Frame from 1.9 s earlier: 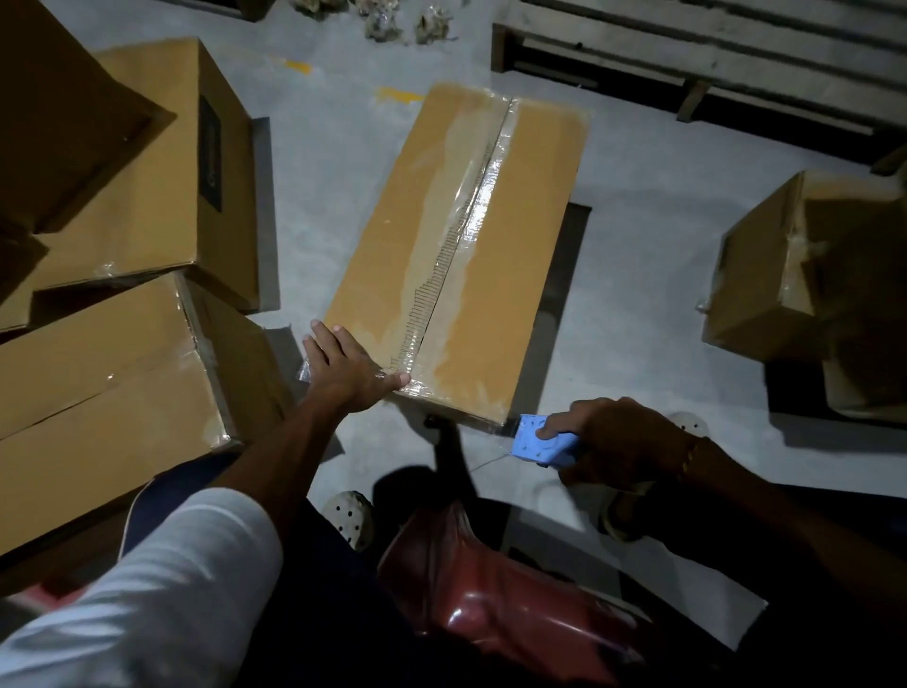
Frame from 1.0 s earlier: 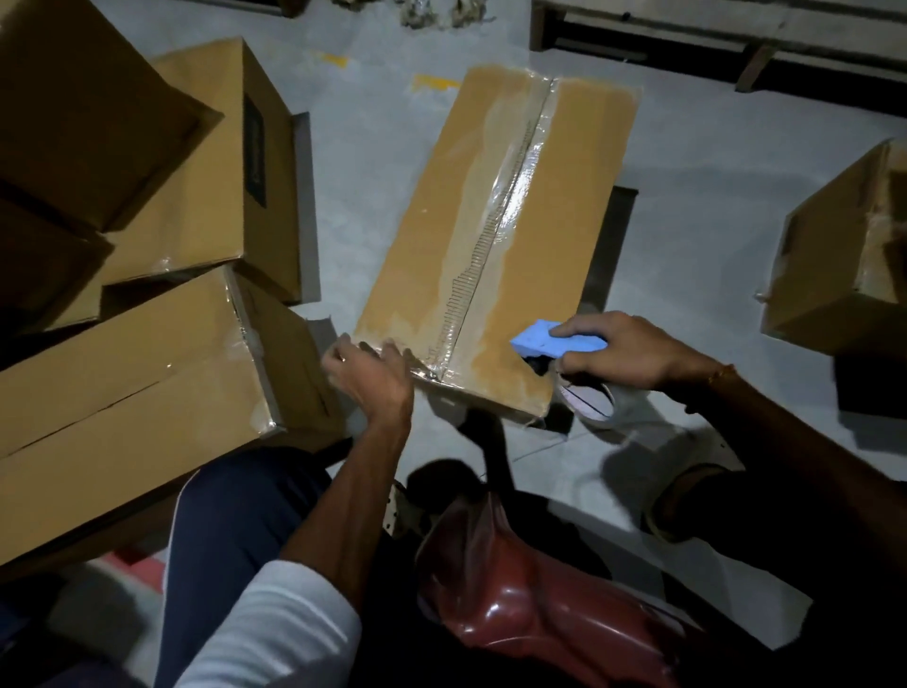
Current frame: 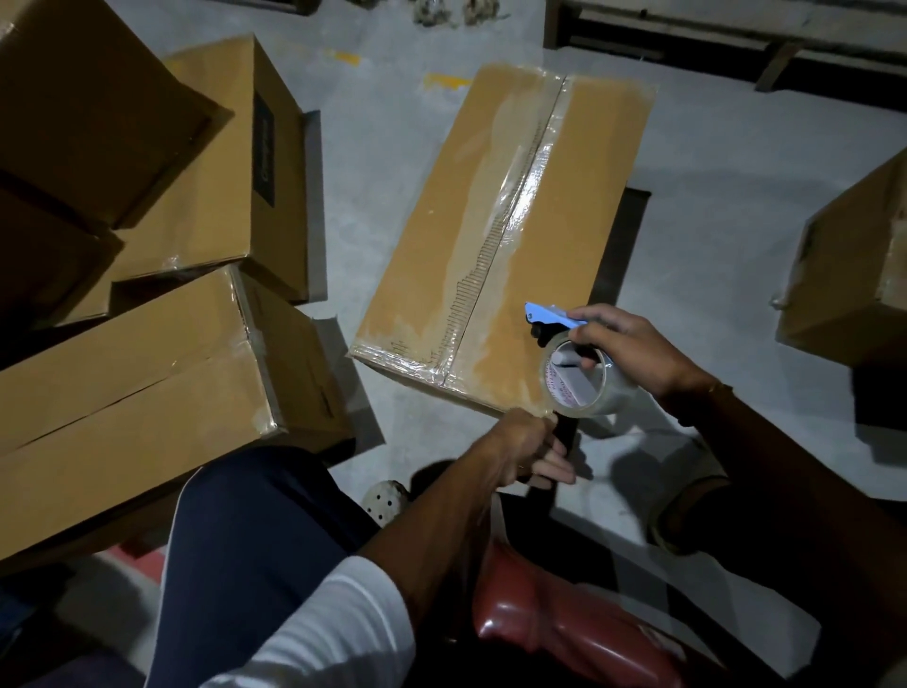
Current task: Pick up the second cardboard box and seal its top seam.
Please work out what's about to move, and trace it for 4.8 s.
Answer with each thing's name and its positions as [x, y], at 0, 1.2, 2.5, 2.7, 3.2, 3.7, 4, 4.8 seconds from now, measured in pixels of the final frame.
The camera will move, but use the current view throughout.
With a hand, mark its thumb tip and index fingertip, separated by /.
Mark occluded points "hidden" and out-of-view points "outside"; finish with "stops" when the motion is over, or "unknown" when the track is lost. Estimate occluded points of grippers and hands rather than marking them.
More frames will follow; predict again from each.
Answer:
blue tape dispenser with clear tape roll: [571, 355] [467, 398] [785, 335] [808, 379] outside outside outside [853, 558]
cardboard box with torn, scuffed top seam: [505, 238] [556, 343] [505, 407] stops
left hand: [563, 433]/[566, 459] [461, 292]/[458, 241] [666, 247]/[663, 300] [738, 235]/[755, 283] [832, 304]/[826, 384] [887, 355]/[903, 407] [850, 390]/[800, 375] [763, 417]/[768, 419]
right hand: [575, 332]/[565, 321] [478, 383]/[468, 357] [840, 308]/[788, 275] [835, 367]/[815, 300] [901, 528]/outside outside outside [833, 585]/[858, 511]

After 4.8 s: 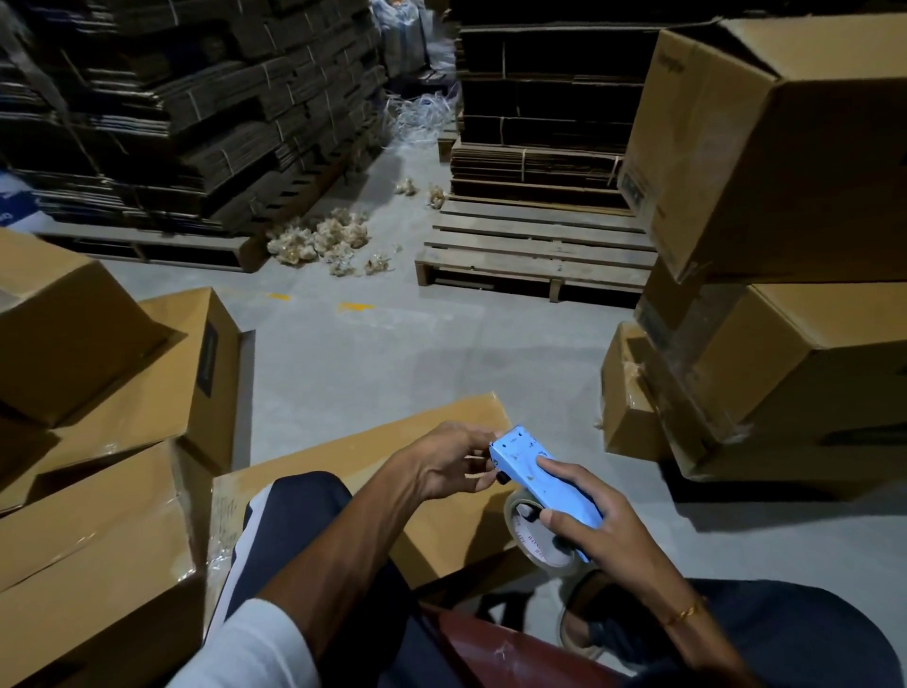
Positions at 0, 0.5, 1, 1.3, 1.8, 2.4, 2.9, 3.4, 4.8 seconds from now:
blue tape dispenser with clear tape roll: [544, 496] [542, 500] [551, 493] [551, 491] [544, 505] [530, 512] [538, 512] [527, 519] [568, 490]
left hand: [505, 444]/[514, 448] [510, 458]/[513, 446] [507, 439]/[511, 428] [496, 434]/[501, 437] [470, 439]/[480, 447] [466, 453]/[480, 464] [398, 443]/[423, 437] [456, 456]/[476, 520] [488, 382]/[489, 386]
right hand: [543, 516]/[537, 469] [560, 480]/[541, 451] [569, 472]/[543, 453] [570, 471]/[542, 457] [560, 480]/[528, 462] [541, 490]/[517, 465] [550, 487]/[521, 468] [537, 498]/[513, 473] [558, 513]/[560, 468]

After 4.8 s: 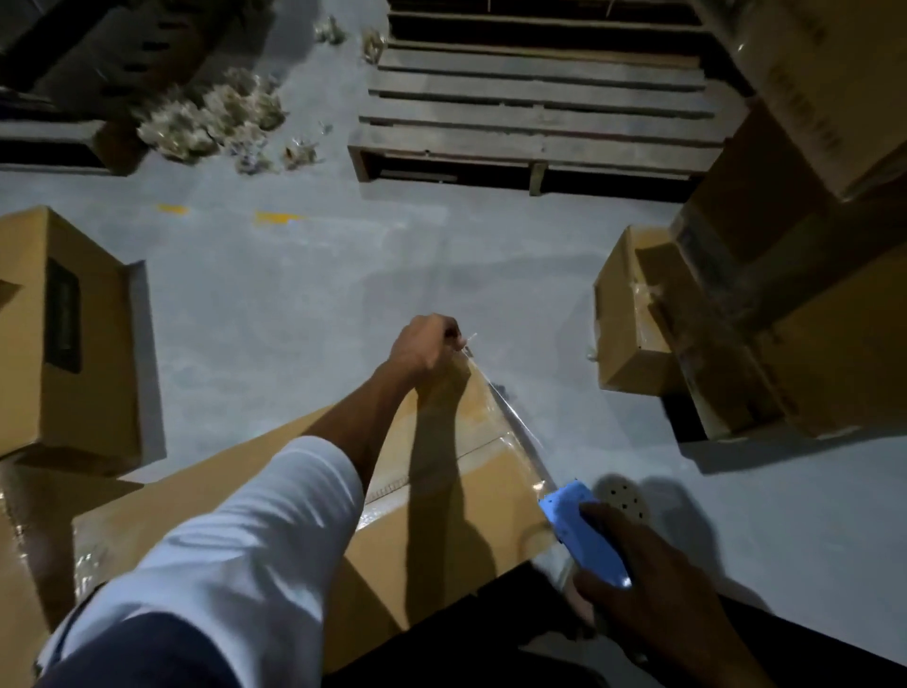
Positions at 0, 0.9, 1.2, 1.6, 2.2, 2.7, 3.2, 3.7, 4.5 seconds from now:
blue tape dispenser with clear tape roll: [584, 536] [566, 516] [566, 514] [567, 513] [567, 510] [567, 511] [569, 514] [595, 557] [576, 604]
left hand: [455, 340]/[457, 345] [458, 337]/[462, 339] [458, 333]/[463, 336] [461, 333]/[462, 335] [462, 338]/[459, 325] [491, 385]/[460, 347] [543, 457]/[499, 389] [543, 457]/[501, 387] [566, 521]/[536, 444]
right hand: [570, 574]/[571, 501] [548, 548]/[565, 484] [551, 543]/[565, 482] [552, 542]/[564, 483] [553, 536]/[564, 476] [554, 538]/[563, 480] [550, 545]/[565, 485] [585, 595]/[595, 546] [563, 634]/[588, 604]

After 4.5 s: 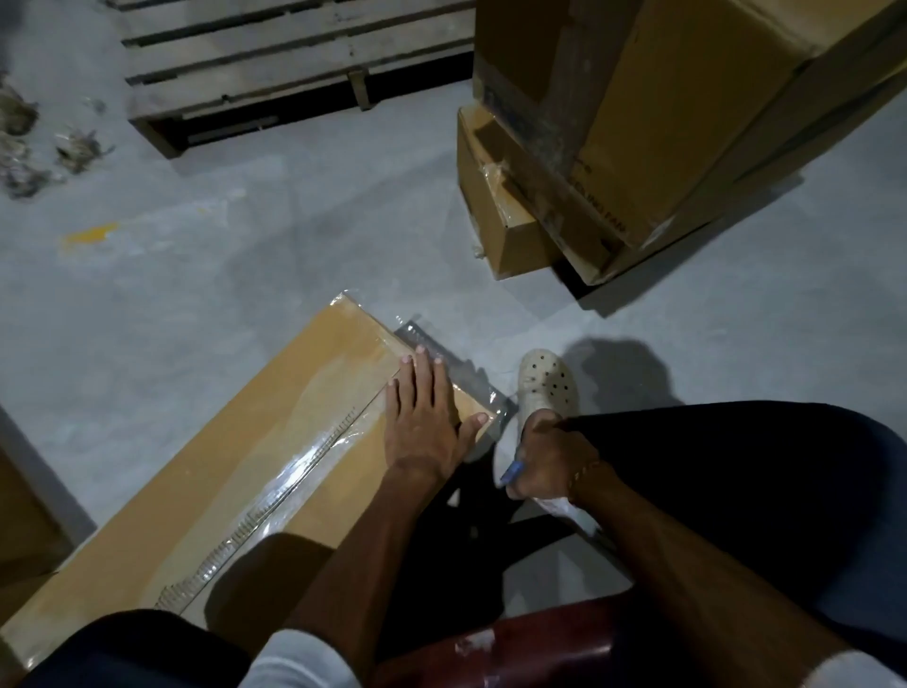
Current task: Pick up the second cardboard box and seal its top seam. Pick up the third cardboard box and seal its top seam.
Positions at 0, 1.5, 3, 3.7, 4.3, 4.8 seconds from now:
blue tape dispenser with clear tape roll: [513, 468] [485, 297] [386, 351] [365, 376] [537, 335] outside
cardboard box with torn, scuffed top seam: [276, 496] [276, 496] [27, 415] outside hidden hidden
left hand: [483, 407]/[435, 353] [482, 401]/[467, 387] [140, 461]/[166, 379] [120, 424]/[117, 377] [291, 326]/[275, 295] unknown
right hand: [507, 496]/[525, 463] [477, 318]/[472, 282] [388, 375]/[372, 335] [367, 401]/[352, 357] [542, 324]/[529, 254] outside

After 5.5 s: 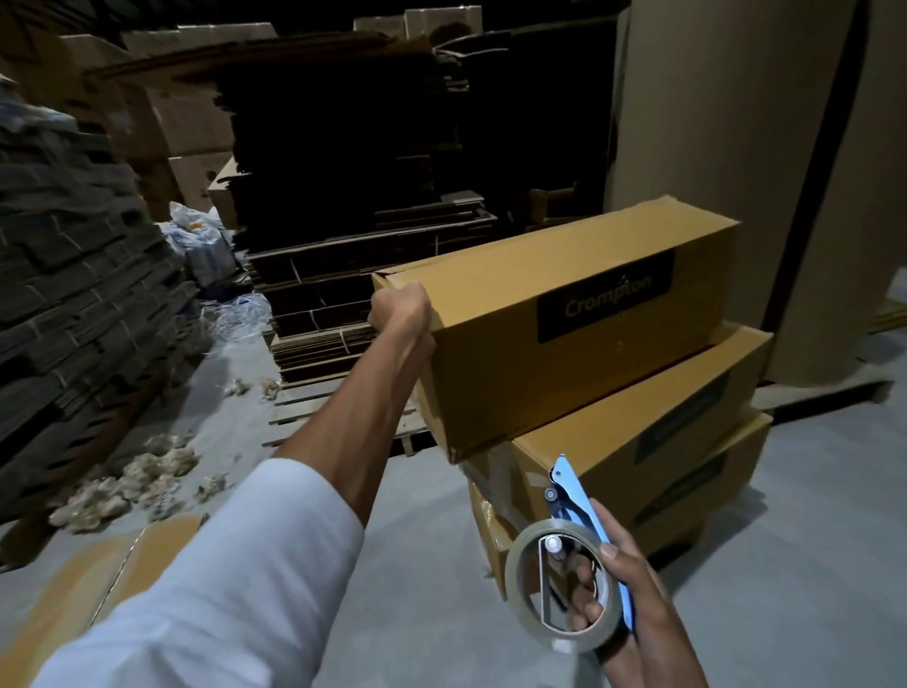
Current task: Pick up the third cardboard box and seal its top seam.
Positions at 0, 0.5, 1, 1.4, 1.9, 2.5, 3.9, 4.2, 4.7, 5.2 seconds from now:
blue tape dispenser with clear tape roll: [570, 560] [491, 602] outside outside outside outside outside outside outside outside
Crompton cardboard box with clean top: [560, 323] [345, 402] [22, 642] outside outside outside stops
left hand: [416, 291]/[420, 302] [66, 395]/[70, 407] outside outside outside outside outside outside outside outside
right hand: [590, 554]/[579, 506] [518, 595]/[496, 536] outside/[231, 677] outside/[270, 681] [328, 676]/[341, 634] outside/[340, 670] outside outside outside outside

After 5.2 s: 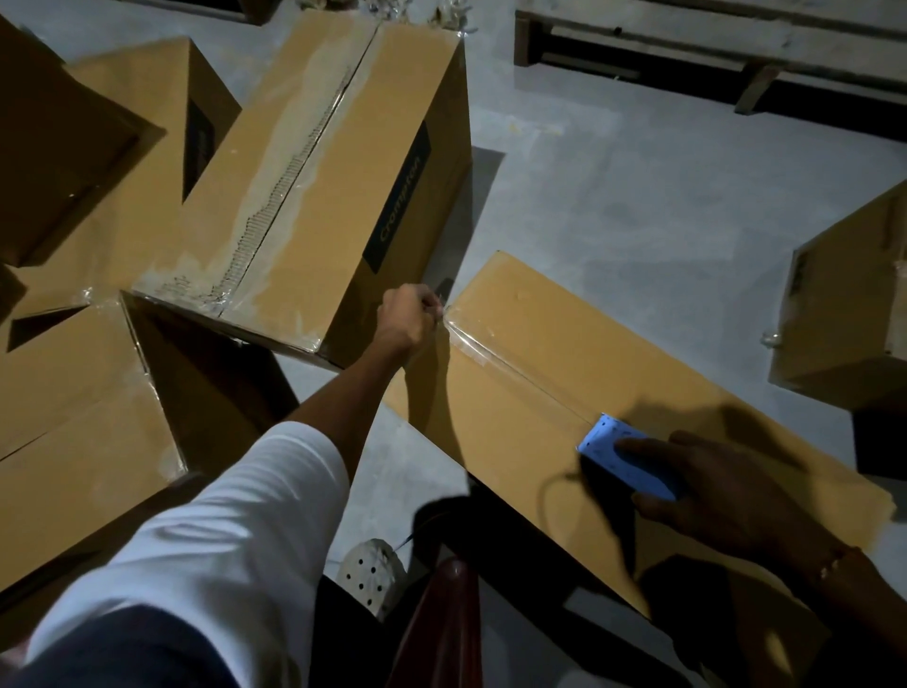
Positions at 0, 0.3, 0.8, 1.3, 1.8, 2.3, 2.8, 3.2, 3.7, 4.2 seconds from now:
blue tape dispenser with clear tape roll: [626, 458] [622, 456] [623, 457] [626, 455] [634, 450] [623, 446] [739, 527] [747, 530] [696, 476] [833, 570]
Crompton cardboard box with clean top: [621, 454] [621, 454] [621, 454] [621, 454] [621, 454] [621, 454] [621, 454] [621, 454] [589, 398] [578, 391]
left hand: [431, 307]/[438, 308] [429, 308]/[433, 303] [456, 308]/[444, 320] [483, 327]/[440, 294] [501, 353]/[455, 315] [571, 427]/[537, 376] [575, 432]/[542, 382] [682, 548]/[670, 477] [620, 480]/[614, 415] [637, 485]/[626, 421]
right hand: [630, 502]/[617, 435] [625, 498]/[614, 434] [624, 494]/[613, 434] [621, 487]/[615, 427] [630, 481]/[617, 416] [621, 481]/[612, 425] [746, 569]/[720, 500] [754, 573]/[732, 504] [699, 519]/[682, 454] [839, 614]/[809, 546]

